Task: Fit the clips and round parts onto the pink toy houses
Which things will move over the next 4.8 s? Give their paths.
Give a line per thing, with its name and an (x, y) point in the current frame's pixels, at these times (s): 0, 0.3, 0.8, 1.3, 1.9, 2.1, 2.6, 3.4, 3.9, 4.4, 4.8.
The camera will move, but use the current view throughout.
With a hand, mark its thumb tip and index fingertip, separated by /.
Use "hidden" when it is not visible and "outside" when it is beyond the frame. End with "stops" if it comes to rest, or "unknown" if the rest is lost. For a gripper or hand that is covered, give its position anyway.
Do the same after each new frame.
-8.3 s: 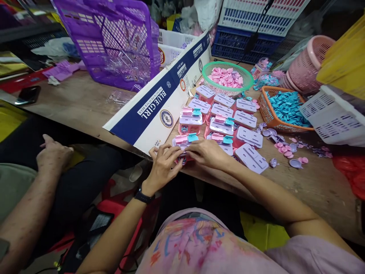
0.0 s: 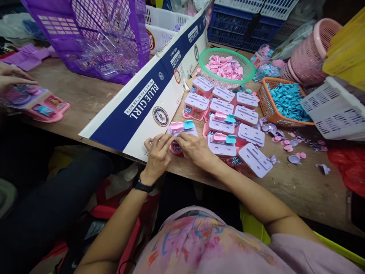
handful of lilac round parts: hidden (203, 157) (222, 171) hidden hidden hidden hidden hidden hidden hidden hidden
small pink round part: hidden hidden hidden hidden hidden hidden hidden (235, 147) (228, 146) (227, 147) (231, 147)
left hand: (163, 150)/(176, 137) (180, 151)/(187, 140) (221, 171)/(225, 163) (213, 158)/(222, 156) (204, 153)/(217, 150) (208, 153)/(219, 150) (210, 154)/(218, 148) (213, 157)/(223, 145) (216, 157)/(219, 152) (216, 157)/(221, 148) (216, 156)/(228, 146)
right hand: (179, 143)/(175, 142) (197, 135)/(187, 133) (223, 147)/(205, 147) (225, 158)/(216, 152) (216, 157)/(211, 149) (246, 150)/(238, 144) (288, 149)/(286, 147) (237, 150)/(233, 142) (229, 150)/(226, 143) (231, 155)/(225, 144) (261, 138)/(255, 134)

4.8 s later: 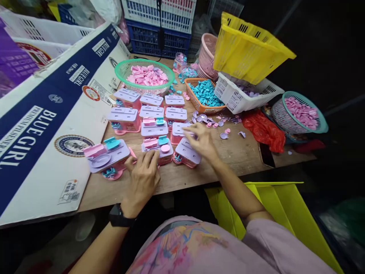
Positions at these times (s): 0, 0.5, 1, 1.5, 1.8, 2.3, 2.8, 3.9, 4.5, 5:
pink toy house with lilac top: (108, 158) (108, 158) (108, 158) (106, 156) (106, 157) (105, 158) (112, 161) outside hidden hidden
pink toy house with lilac top: (157, 150) (157, 149) (155, 150) (155, 150) (155, 150) (155, 150) (150, 161) outside outside outside
handful of lilac round parts: hidden hidden (140, 165) hidden hidden hidden hidden hidden hidden (178, 143)
small pink round part: (165, 148) (165, 148) (165, 148) (165, 148) (165, 148) (165, 148) (162, 157) hidden outside hidden
small pink round part: hidden (213, 124) (121, 159) (116, 153) (114, 150) (115, 152) (121, 154) outside hidden hidden
left hand: (153, 164)/(161, 149) (159, 165)/(168, 148) (124, 164)/(122, 153) (114, 158)/(122, 150) (109, 162)/(119, 152) (107, 167)/(114, 154) (123, 172)/(92, 154) outside unknown
right hand: (186, 132)/(183, 129) (208, 124)/(210, 123) (127, 164)/(125, 156) (120, 155)/(112, 149) (119, 156)/(111, 151) (126, 161)/(110, 149) (159, 169)/(151, 147) outside unknown

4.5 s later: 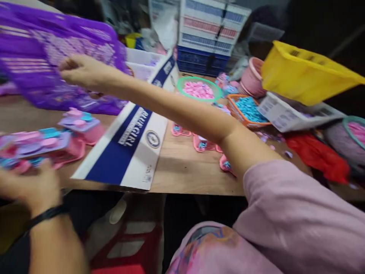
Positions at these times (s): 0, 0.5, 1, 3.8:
pink toy house with lilac top: (204, 143) (204, 143) (204, 143) (200, 166)
handful of lilac round parts: hidden (252, 150) (247, 164) hidden

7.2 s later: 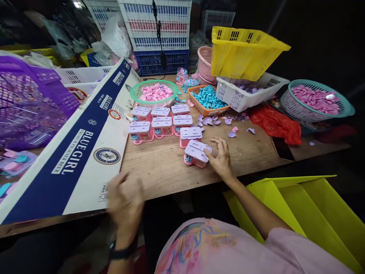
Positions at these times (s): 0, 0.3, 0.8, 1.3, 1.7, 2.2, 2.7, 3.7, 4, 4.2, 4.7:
pink toy house with lilac top: (197, 153) (184, 163) (167, 161) stops
pink toy house with lilac top: (139, 130) (139, 130) (138, 127) (145, 140) (147, 146) (142, 149) stops
handful of pink clips: hidden hidden hidden hidden (156, 96) (146, 93) (150, 125) (144, 134) (141, 136) stops
left hand: (141, 184)/(129, 171) (187, 169)/(187, 152) (150, 138)/(150, 128) (151, 136)/(146, 132) (152, 146)/(150, 138) (139, 118)/(135, 114) (144, 121)/(146, 122) (134, 141)/(134, 143) (135, 143)/(135, 144) stops
right hand: (205, 149)/(208, 143) (191, 161)/(187, 153) (156, 95)/(158, 94) (159, 105)/(159, 104) (155, 102)/(157, 95) (137, 94)/(143, 95) (147, 130)/(143, 120) (139, 138)/(142, 134) (140, 141)/(142, 136) (140, 142)/(141, 138) (142, 144)/(142, 139)

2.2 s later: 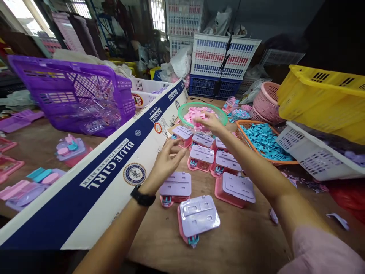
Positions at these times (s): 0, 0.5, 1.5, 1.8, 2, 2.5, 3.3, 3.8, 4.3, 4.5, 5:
handful of pink clips: (200, 119) (196, 161) (184, 166) (181, 168) (180, 168) (180, 170) (216, 199) (210, 203) (209, 202) (209, 202) (202, 194)
left hand: (187, 148)/(183, 139) (194, 157)/(192, 155) (171, 173)/(169, 172) (172, 177)/(171, 176) (170, 177)/(170, 176) (172, 177)/(169, 175) (190, 199)/(194, 197) (197, 203)/(198, 202) (194, 206)/(195, 209) (195, 203)/(194, 209) (195, 203)/(192, 205)
right hand: (192, 119)/(196, 119) (191, 167)/(190, 152) (178, 171)/(181, 164) (176, 174)/(180, 167) (176, 175)/(179, 169) (176, 177)/(179, 171) (197, 188)/(203, 182) (198, 209)/(201, 203) (195, 211)/(200, 205) (194, 210)/(200, 205) (196, 204)/(199, 198)

